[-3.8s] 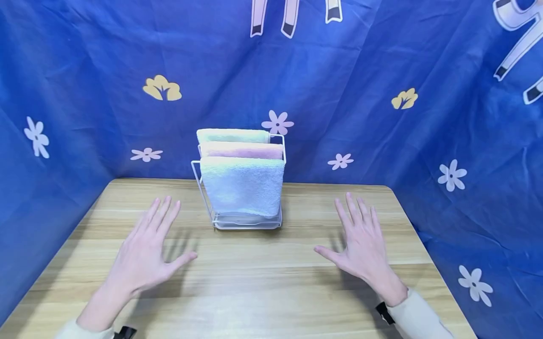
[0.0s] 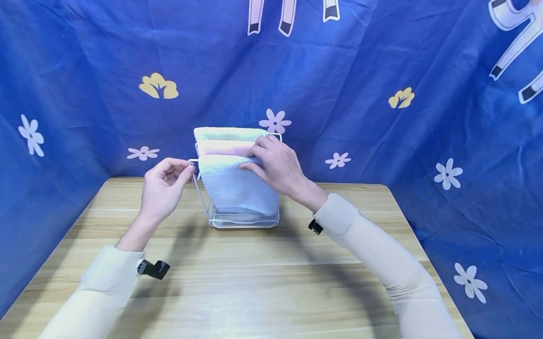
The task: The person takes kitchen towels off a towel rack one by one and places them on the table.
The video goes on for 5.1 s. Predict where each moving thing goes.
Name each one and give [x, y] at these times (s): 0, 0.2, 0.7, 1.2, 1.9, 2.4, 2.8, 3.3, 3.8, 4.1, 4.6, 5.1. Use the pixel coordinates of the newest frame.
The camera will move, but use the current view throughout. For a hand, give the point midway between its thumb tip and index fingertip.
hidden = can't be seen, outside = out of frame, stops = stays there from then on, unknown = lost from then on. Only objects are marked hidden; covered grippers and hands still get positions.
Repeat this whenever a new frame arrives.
light blue towel: [241, 184] [241, 182] [242, 177] [246, 171] [255, 156] [268, 149] [286, 150] [317, 161] [334, 177] [334, 188] [328, 208] [325, 222]
right hand: [228, 162] [228, 162] [233, 156] [244, 145] [262, 134] [283, 129] [303, 126] [328, 137] [343, 156] [341, 169] [330, 190] [322, 206]

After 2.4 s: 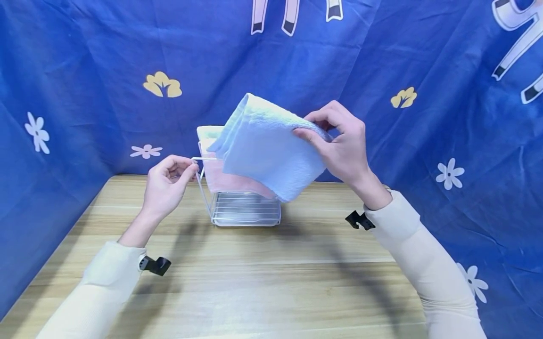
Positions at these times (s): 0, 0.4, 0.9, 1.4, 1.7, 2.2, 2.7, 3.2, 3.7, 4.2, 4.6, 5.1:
light blue towel: [271, 148] [289, 149] [320, 160] [336, 176] [336, 187] [330, 206] [327, 221] [324, 219] [323, 212] [320, 207] [315, 206] [314, 207]
right hand: [286, 128] [306, 125] [331, 136] [345, 156] [343, 168] [332, 189] [324, 205] [319, 201] [317, 187] [311, 182] [304, 183] [300, 182]

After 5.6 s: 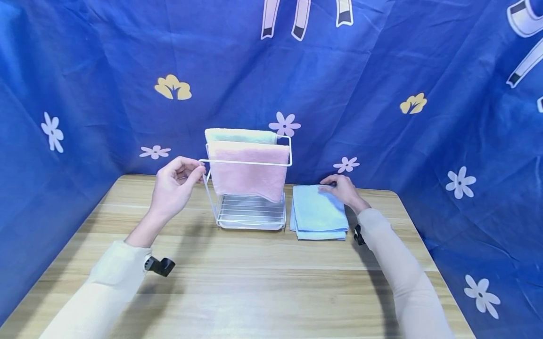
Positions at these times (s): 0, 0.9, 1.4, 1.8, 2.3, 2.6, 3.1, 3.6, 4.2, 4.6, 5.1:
right hand: [306, 186] [302, 158] [288, 146] [270, 140] [251, 138] [245, 142] [242, 148] [240, 151] [240, 148] [242, 144] [245, 137]

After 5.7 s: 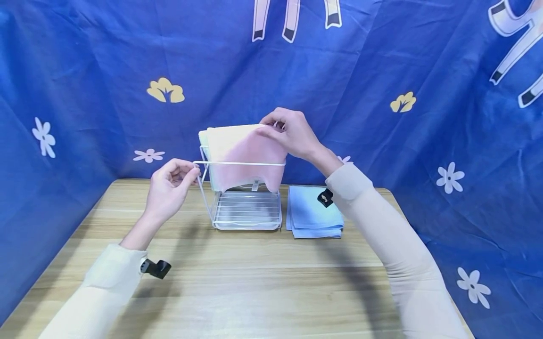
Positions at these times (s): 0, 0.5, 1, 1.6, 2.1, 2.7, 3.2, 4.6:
pink towel: [248, 156] [251, 144] [258, 133] [273, 133] [294, 138] [320, 153] [333, 175] [286, 246]
right hand: [243, 129] [250, 117] [264, 108] [286, 101] [308, 103] [337, 117] [343, 144] [281, 224]

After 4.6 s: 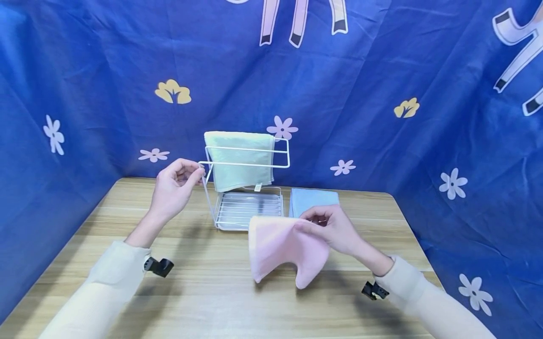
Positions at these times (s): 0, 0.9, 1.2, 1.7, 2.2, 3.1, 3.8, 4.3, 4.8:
pink towel: [288, 248] [244, 288] [242, 291] [246, 286] [249, 283] [236, 287] stops
right hand: [284, 226] [238, 268] [236, 264] [240, 251] [243, 248] [232, 253] [240, 242] [242, 224] [242, 198]

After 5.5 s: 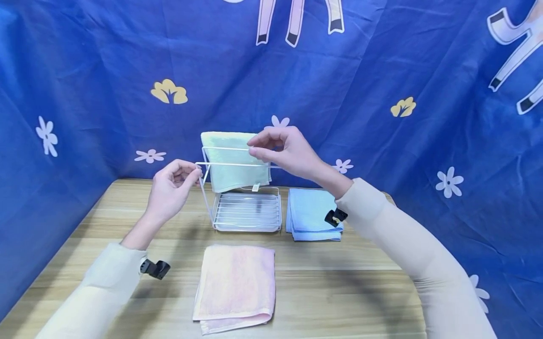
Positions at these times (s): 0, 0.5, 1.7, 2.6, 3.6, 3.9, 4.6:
mint green towel: [238, 161] [238, 161] [238, 161] [239, 161] [256, 145] [259, 138] [269, 122]
right hand: [236, 149] [235, 128] [234, 136] [234, 135] [252, 112] [259, 106] [278, 91]

